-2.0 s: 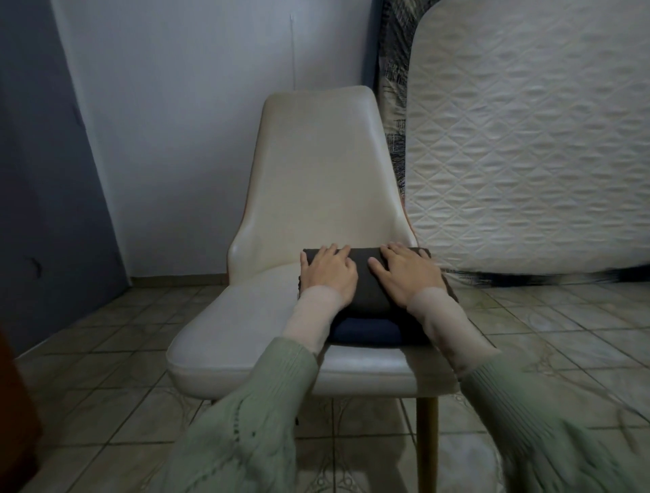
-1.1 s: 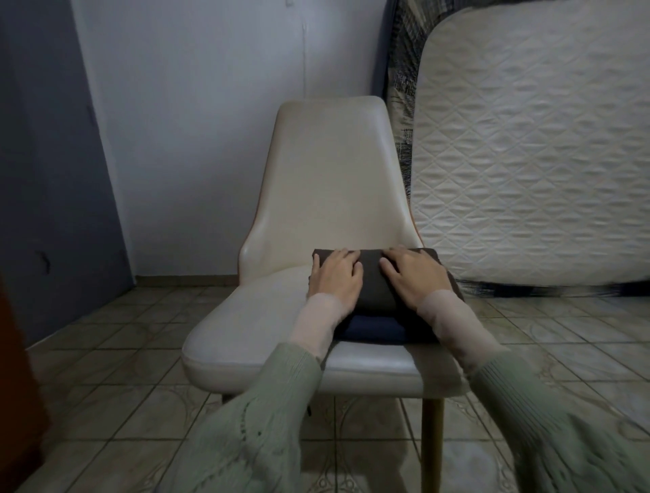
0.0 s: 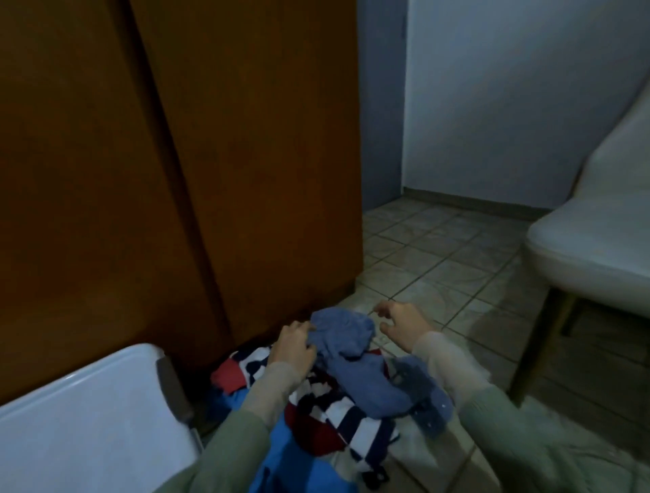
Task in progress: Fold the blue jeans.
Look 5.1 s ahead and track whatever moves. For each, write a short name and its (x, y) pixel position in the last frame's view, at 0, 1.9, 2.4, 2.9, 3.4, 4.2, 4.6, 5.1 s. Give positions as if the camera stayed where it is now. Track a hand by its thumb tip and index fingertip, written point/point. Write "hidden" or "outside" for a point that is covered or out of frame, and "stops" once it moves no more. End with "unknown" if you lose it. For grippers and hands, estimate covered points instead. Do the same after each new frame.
blue jeans: (366, 368) (321, 338) (136, 345) (109, 421) (93, 435) (41, 492) (66, 472) outside
left hand: (308, 338)/(315, 322) (302, 290)/(297, 295) unknown
right hand: (384, 323)/(376, 309) (319, 297)/(319, 300) (118, 258)/(130, 214) outside (20, 486)/(42, 451) (38, 469)/(26, 485) (83, 486)/(78, 431) outside/(14, 451)

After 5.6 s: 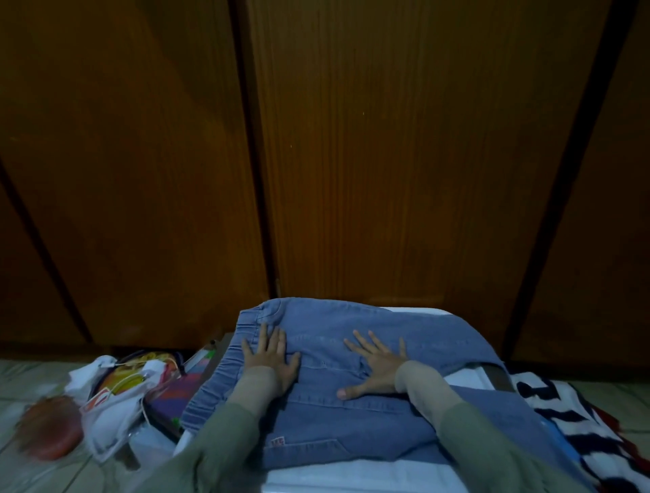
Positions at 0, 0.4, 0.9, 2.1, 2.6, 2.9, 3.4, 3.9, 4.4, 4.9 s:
blue jeans: (350, 381) (371, 383) (381, 383) (401, 385) (393, 393) (388, 403) (381, 394) (380, 394) (378, 394) (357, 394)
left hand: (298, 350)/(282, 326) (367, 395)/(353, 344) (396, 450)/(388, 372) (431, 403)/(386, 349) (421, 402)/(395, 356) (498, 473)/(455, 420) (460, 459)/(475, 447) (474, 475)/(476, 433) (388, 440)/(370, 375) (300, 399)/(297, 362)
right hand: (340, 395)/(343, 335) (392, 407)/(390, 360) (475, 461)/(465, 397) (502, 406)/(504, 400) (492, 448)/(536, 482) (497, 438)/(522, 474) (522, 427)/(530, 416) (516, 374)/(517, 362) (440, 426)/(419, 359) (372, 468)/(360, 416)

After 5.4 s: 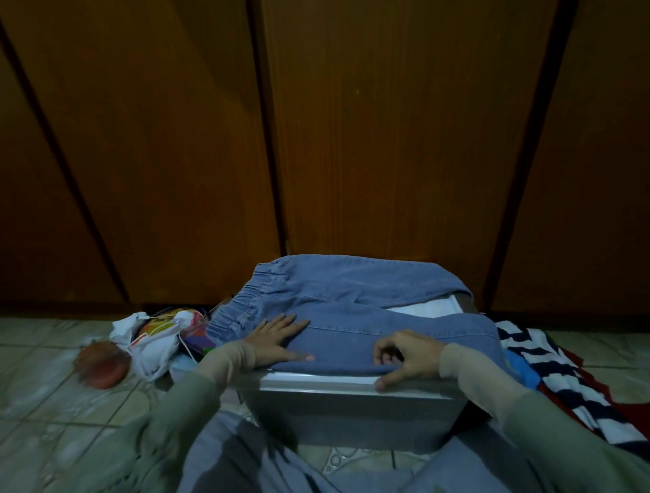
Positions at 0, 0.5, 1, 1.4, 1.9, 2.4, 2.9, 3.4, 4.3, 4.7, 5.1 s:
blue jeans: (350, 315) (359, 315) (370, 322) (366, 305) (372, 301) (379, 312) (387, 312) (394, 310) (378, 300) (379, 294) (382, 296)
left hand: (314, 356)/(310, 316) (290, 362)/(307, 332) (272, 313)/(275, 312) (289, 281)/(291, 280) (310, 269)/(308, 268) (372, 282)/(372, 263) (411, 292)/(415, 276) (419, 291)/(411, 274) (446, 322)/(452, 287) (452, 273)/(446, 282) (463, 286)/(454, 287)
right hand: (371, 383)/(376, 367) (400, 356)/(417, 356) (396, 312)/(402, 325) (403, 284)/(434, 292) (407, 261)/(429, 271) (409, 282)/(424, 278) (477, 290)/(477, 284) (510, 278)/(515, 276) (486, 306)/(485, 293) (491, 280)/(502, 289) (535, 301)/(531, 285)

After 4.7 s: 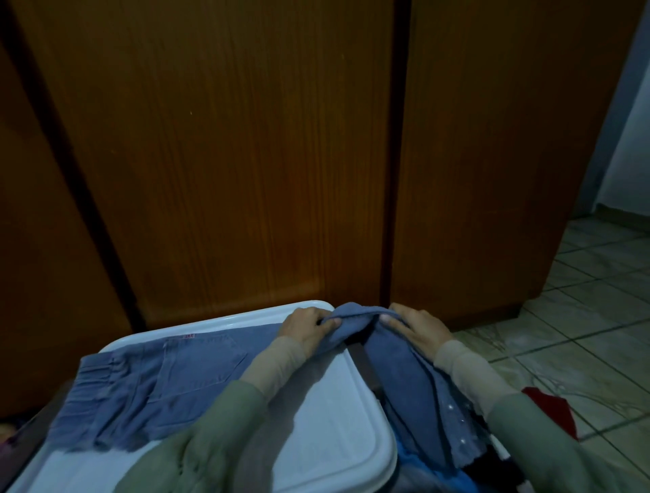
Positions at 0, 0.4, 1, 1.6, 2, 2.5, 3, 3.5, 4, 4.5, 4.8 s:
blue jeans: (259, 358) (263, 360) (266, 370) (267, 373) (273, 367) (247, 370) (219, 374) (210, 378) (212, 375) (218, 378) (212, 381)
left hand: (338, 316)/(334, 325) (349, 330)/(342, 332) (324, 348)/(317, 322) (241, 356)/(242, 331) (335, 344)/(345, 332) (301, 322)/(315, 333) (129, 315)/(161, 332) (122, 368)/(129, 350) (82, 384)/(104, 377) (110, 366)/(80, 371) (98, 426)/(83, 392)
right hand: (376, 319)/(388, 326) (419, 333)/(413, 317) (399, 391)/(393, 363) (424, 354)/(426, 349) (435, 366)/(438, 367) (363, 276)/(372, 242) (195, 413)/(181, 361) (190, 420)/(188, 396) (134, 391)/(145, 342) (120, 419)/(121, 405) (117, 413)/(114, 394)

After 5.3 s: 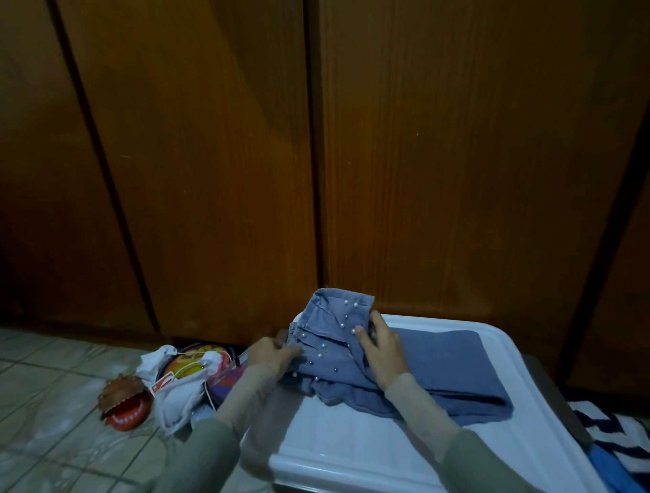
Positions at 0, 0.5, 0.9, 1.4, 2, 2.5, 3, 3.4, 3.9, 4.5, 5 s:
blue jeans: (398, 364) (398, 369) (399, 371) (415, 394) (425, 403) (425, 401) (426, 400) (425, 393) (428, 406) (427, 381) (426, 382)
left hand: (302, 347)/(293, 355) (313, 345)/(291, 341) (317, 346)/(297, 332) (364, 361)/(319, 340) (399, 363)/(382, 320) unknown
right hand: (352, 323)/(352, 317) (372, 344)/(369, 327) (406, 355)/(416, 324) (428, 387)/(454, 367) (431, 397)/(459, 394) unknown

